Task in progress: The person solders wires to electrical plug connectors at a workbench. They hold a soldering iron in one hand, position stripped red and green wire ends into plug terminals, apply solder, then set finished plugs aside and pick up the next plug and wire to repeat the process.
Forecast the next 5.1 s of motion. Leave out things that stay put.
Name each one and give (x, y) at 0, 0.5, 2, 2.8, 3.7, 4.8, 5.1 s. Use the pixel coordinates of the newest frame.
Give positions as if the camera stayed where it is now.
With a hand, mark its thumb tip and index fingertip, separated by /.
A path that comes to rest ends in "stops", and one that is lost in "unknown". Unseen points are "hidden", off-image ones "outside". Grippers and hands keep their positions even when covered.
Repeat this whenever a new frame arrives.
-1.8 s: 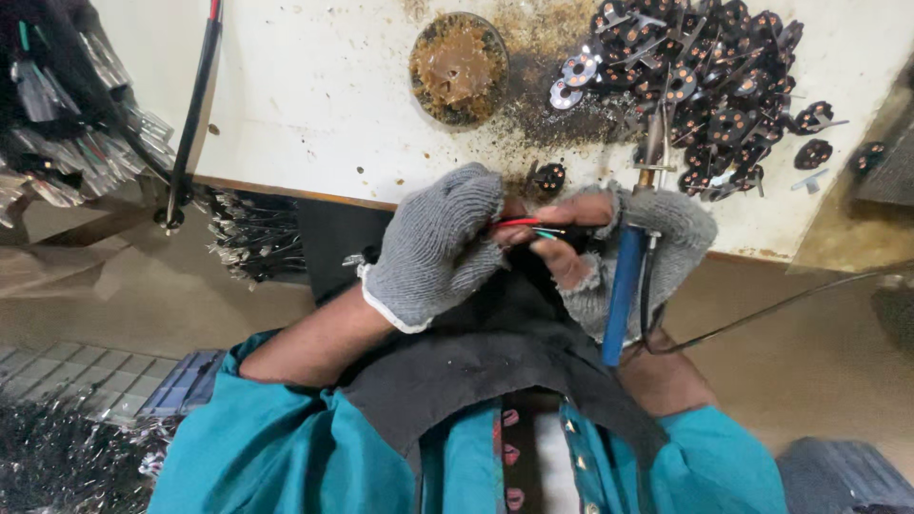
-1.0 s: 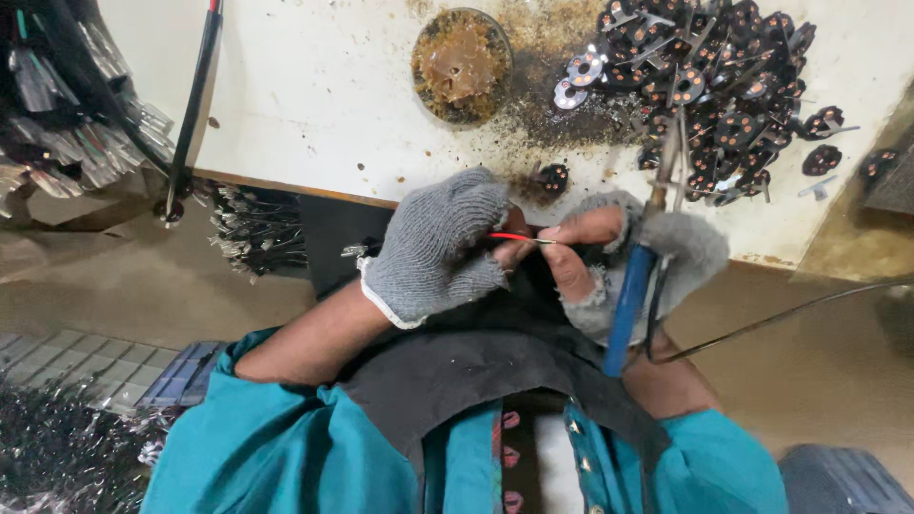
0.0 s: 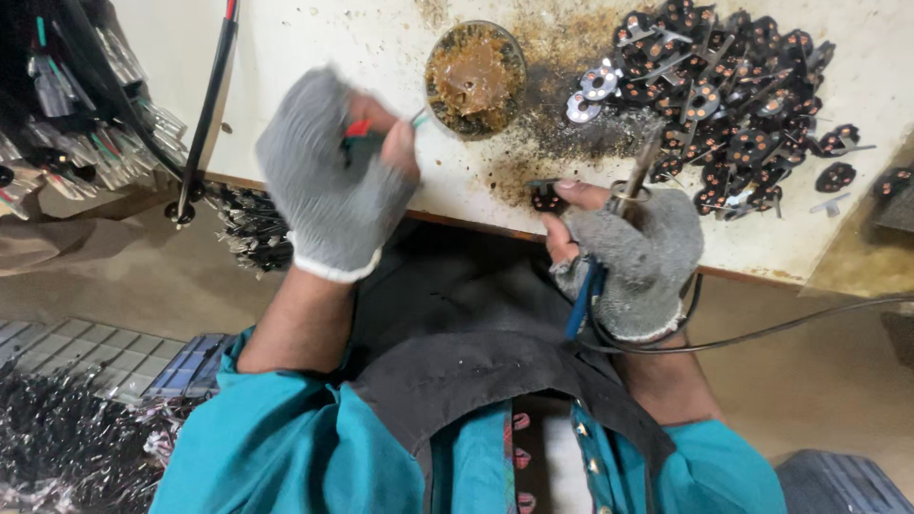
blue-handled soldering iron: (611, 238) (633, 276) (578, 284) (575, 285) (658, 266) (657, 244) (651, 246)
cable with red and green wires: (360, 134) (510, 219) (521, 216) (520, 217) (520, 217) (533, 232) (535, 229)
left hand: (409, 126)/(388, 147) (514, 238)/(508, 212) (523, 231)/(516, 200) (518, 233)/(517, 195) (521, 228)/(516, 195) (530, 245)/(516, 224) (528, 237)/(515, 220)
right hand: (555, 221)/(569, 223) (579, 297)/(608, 237) (551, 274)/(570, 285) (553, 298)/(565, 283) (596, 248)/(621, 234) (562, 254)/(579, 228) (562, 229)/(573, 235)

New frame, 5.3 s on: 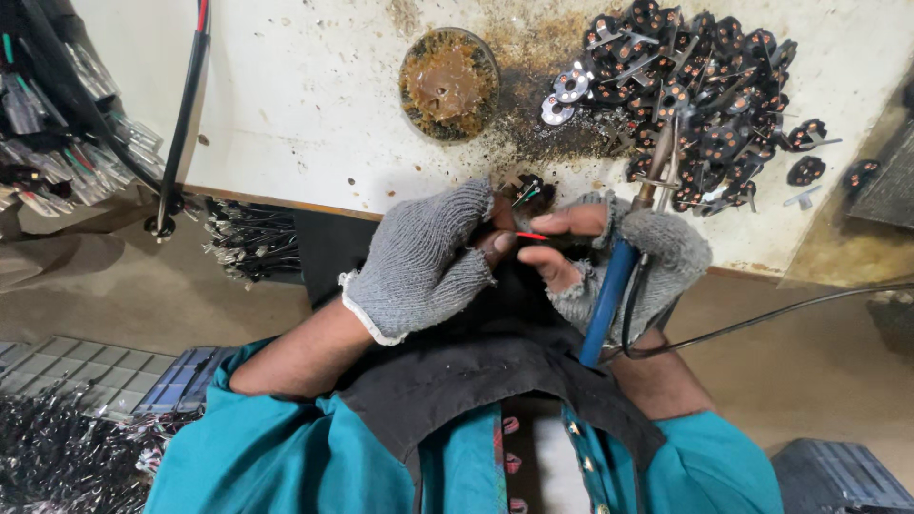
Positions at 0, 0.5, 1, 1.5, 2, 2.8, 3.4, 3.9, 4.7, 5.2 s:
blue-handled soldering iron: (630, 240) (633, 246) (628, 249) (624, 250) (621, 251) (632, 242) (630, 236) (626, 268) (581, 237) (575, 233)
cable with red and green wires: (516, 231) (510, 237) (508, 246) (505, 244) (505, 245) (345, 97) (353, 97) (476, 277) (492, 210) (494, 209)
round black plug connector: (528, 190) (519, 184) (521, 189) (528, 195) (519, 189) (361, 24) (370, 21) (518, 223) (508, 205) (510, 204)
left hand: (509, 242)/(497, 229) (502, 254)/(498, 231) (512, 265)/(503, 247) (510, 262)/(500, 238) (499, 281)/(499, 244) (384, 101)/(357, 106) (383, 102)/(362, 112) (495, 306)/(468, 289) (488, 237)/(475, 208) (496, 238)/(485, 205)
right hand: (542, 246)/(584, 232) (536, 252)/(549, 245) (538, 276)/(548, 250) (537, 255)/(610, 228) (570, 262)/(542, 249) (548, 209)/(573, 218) (546, 222)/(595, 217) (529, 244)/(550, 210) (520, 226)/(529, 199) (522, 229)/(519, 201)

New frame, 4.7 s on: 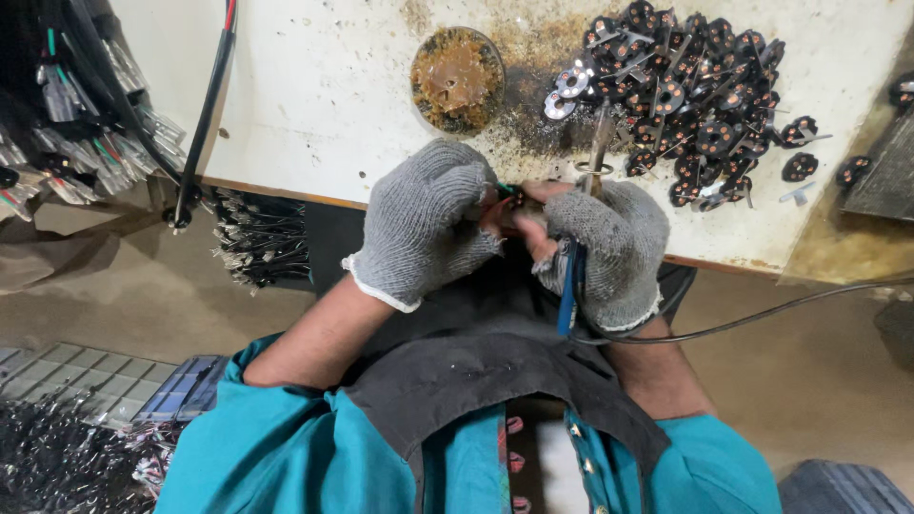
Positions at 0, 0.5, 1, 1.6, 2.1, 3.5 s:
blue-handled soldering iron: (583, 226) (577, 221) (578, 267) (566, 285) (561, 289) (558, 291)
left hand: (493, 227)/(481, 197) (500, 229)/(490, 194) (503, 220)/(494, 197) (503, 217)/(497, 188) stops
right hand: (524, 217)/(532, 189) (526, 218)/(523, 190) (534, 285)/(553, 226) (543, 279)/(543, 259) (535, 272)/(556, 300) (535, 283)/(552, 297)

